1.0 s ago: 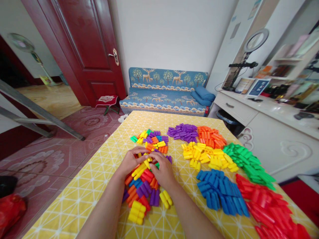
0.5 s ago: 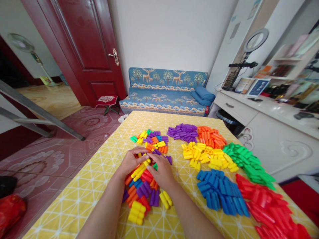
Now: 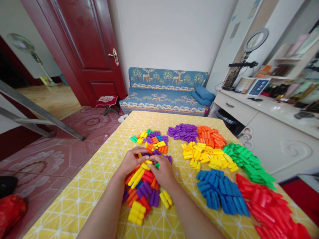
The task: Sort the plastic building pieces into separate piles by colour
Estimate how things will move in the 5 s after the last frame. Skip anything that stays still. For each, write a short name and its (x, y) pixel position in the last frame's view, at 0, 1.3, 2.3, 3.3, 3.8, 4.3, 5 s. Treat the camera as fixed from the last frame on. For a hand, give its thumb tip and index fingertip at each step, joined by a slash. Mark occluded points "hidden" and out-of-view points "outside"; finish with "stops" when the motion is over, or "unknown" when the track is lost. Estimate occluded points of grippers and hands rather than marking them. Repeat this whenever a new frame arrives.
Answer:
small yellow building piece: (149, 163) (200, 147) hidden hidden hidden hidden hidden
purple building piece: hidden (157, 154) (156, 156) (156, 158) (156, 157) (157, 157) (179, 126)
right hand: (151, 165)/(148, 160) (200, 148)/(200, 144) (157, 162)/(154, 153) (157, 161)/(155, 155) (156, 161)/(155, 155) (159, 159)/(155, 153) (179, 130)/(177, 127)

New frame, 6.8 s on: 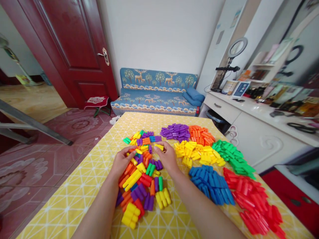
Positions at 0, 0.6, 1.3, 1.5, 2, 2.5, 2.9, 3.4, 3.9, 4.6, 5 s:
small yellow building piece: (159, 147) (204, 148) hidden hidden hidden hidden hidden hidden hidden hidden hidden
green building piece: (151, 169) (151, 169) (151, 169) (145, 171) (142, 161) (140, 164) (145, 162) (152, 157) (163, 158) (247, 164) hidden
wide yellow building piece: (163, 198) (163, 198) (160, 201) (158, 199) (153, 191) (152, 196) stops
right hand: (157, 147)/(157, 145) (202, 149)/(200, 144) (148, 184)/(152, 165) (144, 184)/(147, 166) (146, 168)/(146, 154) (142, 169)/(141, 163) (146, 167)/(147, 167) (152, 162)/(154, 154) (166, 156)/(165, 155) (242, 157)/(244, 157) (210, 157)/(208, 153)

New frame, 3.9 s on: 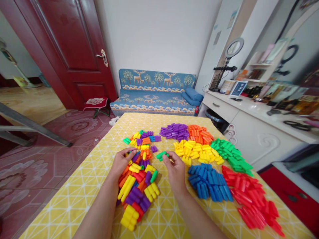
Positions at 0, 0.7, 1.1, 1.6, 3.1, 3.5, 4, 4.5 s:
green building piece: (161, 156) (244, 161) hidden hidden hidden hidden hidden hidden
small yellow building piece: (150, 169) (150, 169) (150, 169) (151, 169) (177, 158) hidden hidden hidden
right hand: (165, 155)/(164, 153) (239, 154)/(241, 154) (208, 154)/(206, 152) (150, 177)/(147, 165) (179, 159)/(174, 157) (169, 167)/(168, 164) (151, 200)/(148, 183) (151, 199)/(151, 184)

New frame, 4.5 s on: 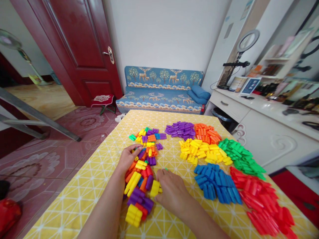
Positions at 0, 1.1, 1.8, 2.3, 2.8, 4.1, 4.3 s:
wide yellow building piece: (156, 189) (201, 150) hidden hidden hidden hidden hidden
long yellow building piece: (133, 184) (133, 184) (133, 184) (130, 187) (130, 190) (158, 160) (159, 159)
right hand: (156, 196)/(157, 181) (199, 151)/(196, 147) (185, 153)/(181, 149) (135, 184)/(124, 182) (132, 189)/(129, 184) (158, 163)/(158, 156) (159, 162)/(158, 153)

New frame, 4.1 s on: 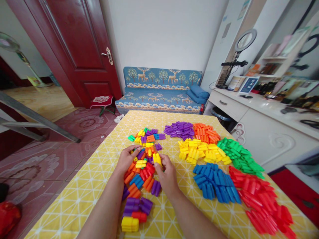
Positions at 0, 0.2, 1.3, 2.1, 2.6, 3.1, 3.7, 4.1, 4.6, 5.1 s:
long yellow building piece: (157, 160) (158, 159) (161, 160) (159, 162) (158, 162) (198, 141) (203, 141) hidden hidden hidden
small yellow building piece: hidden hidden hidden hidden hidden (168, 168) (168, 168) (168, 168) (162, 169) (160, 173)
green building piece: (163, 173) (163, 173) (163, 173) (163, 173) (163, 173) (163, 173) (163, 173) (163, 173) (155, 171) (152, 176)
right hand: (156, 163)/(157, 156) (158, 163)/(157, 154) (161, 164)/(158, 159) (163, 159)/(160, 156) (157, 165)/(153, 155) (194, 140)/(193, 137) (204, 139)/(202, 140) (181, 154)/(179, 148) (159, 173)/(156, 165) (155, 177)/(153, 169)

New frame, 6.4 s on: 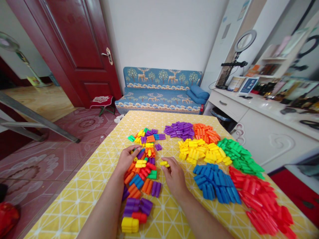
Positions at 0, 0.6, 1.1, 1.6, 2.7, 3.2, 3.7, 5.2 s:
small yellow building piece: (164, 164) (164, 164) (165, 162) (198, 146) hidden hidden hidden hidden
joined orange, blue and purple pieces: (156, 137) (156, 137) (156, 137) (156, 137) (156, 137) (156, 137) (152, 138) (151, 151)
heap of mixed-colour building pieces: (140, 179) (140, 179) (140, 179) (140, 179) (141, 179) (140, 176) (140, 169) (144, 173)
left hand: (142, 149)/(142, 147) (142, 149)/(142, 147) (142, 149)/(142, 147) (142, 149)/(142, 147) (145, 151)/(148, 150) (141, 144)/(142, 140) (142, 136)/(138, 131) (153, 154)/(152, 143)
right hand: (165, 166)/(161, 159) (163, 168)/(161, 160) (166, 164)/(164, 156) (195, 147)/(194, 143) (153, 156)/(160, 144) (162, 145)/(161, 141) (149, 137)/(152, 131) (163, 150)/(159, 151)

